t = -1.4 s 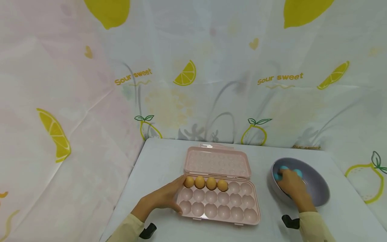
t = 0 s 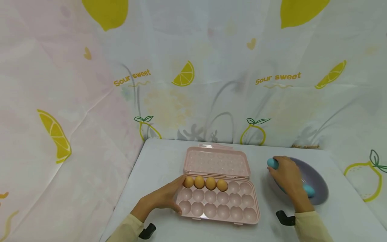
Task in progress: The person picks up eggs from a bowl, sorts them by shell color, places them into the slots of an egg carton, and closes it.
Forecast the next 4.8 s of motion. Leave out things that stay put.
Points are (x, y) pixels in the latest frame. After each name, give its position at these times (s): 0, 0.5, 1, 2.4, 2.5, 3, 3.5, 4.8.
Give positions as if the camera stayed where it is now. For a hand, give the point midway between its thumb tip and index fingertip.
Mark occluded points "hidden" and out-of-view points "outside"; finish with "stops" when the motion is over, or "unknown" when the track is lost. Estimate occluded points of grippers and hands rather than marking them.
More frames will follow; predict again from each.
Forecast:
blue egg: (273, 163) (250, 163) (224, 166) (191, 187) (190, 187) (186, 192) stops
right hand: (269, 164) (246, 163) (218, 167) (184, 189) (184, 190) (181, 195) (181, 196) (265, 160)

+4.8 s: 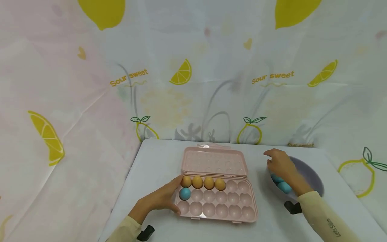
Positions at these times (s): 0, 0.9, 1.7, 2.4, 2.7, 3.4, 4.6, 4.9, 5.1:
blue egg: (276, 178) (285, 183) (278, 180) (277, 175) (280, 167) (255, 155) (207, 177) (200, 183) (199, 186)
right hand: (262, 158) (278, 176) (273, 182) (273, 178) (275, 171) (251, 157) (202, 177) (196, 184) (194, 188)

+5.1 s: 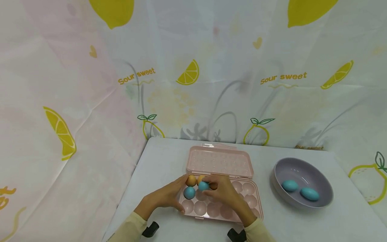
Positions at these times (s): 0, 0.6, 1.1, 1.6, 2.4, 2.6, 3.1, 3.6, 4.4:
blue egg: (204, 186) (202, 192) stops
right hand: (199, 187) (197, 193) (196, 195) (195, 195) (219, 170) (235, 162) (270, 165) (282, 180) (285, 183)

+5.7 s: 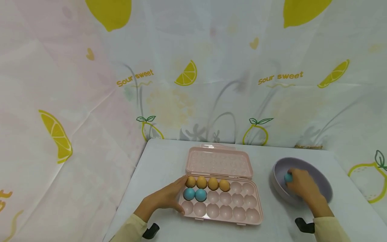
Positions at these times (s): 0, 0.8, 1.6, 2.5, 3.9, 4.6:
blue egg: (289, 177) (265, 161) (238, 162) (217, 180) (212, 194) (213, 195)
right hand: (286, 180) (259, 161) (233, 163) (211, 182) (206, 195) (207, 196)

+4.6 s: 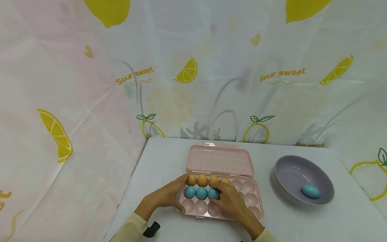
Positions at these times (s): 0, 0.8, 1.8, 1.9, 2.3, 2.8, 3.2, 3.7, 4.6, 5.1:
blue egg: (311, 192) (311, 192) (311, 192) (311, 192) (311, 192) hidden hidden hidden (302, 189) (301, 185)
right hand: (208, 195) (208, 195) (237, 165) (239, 164) (270, 161) (288, 170) (296, 177) unknown

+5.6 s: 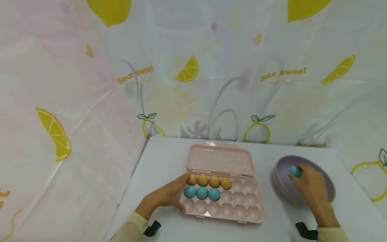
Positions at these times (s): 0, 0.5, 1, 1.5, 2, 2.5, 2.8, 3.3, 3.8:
blue egg: (296, 171) (275, 168) (257, 172) (240, 178) (230, 186) (227, 191) (227, 193) stops
right hand: (291, 173) (271, 168) (252, 173) (236, 179) (225, 185) (221, 190) (221, 192) stops

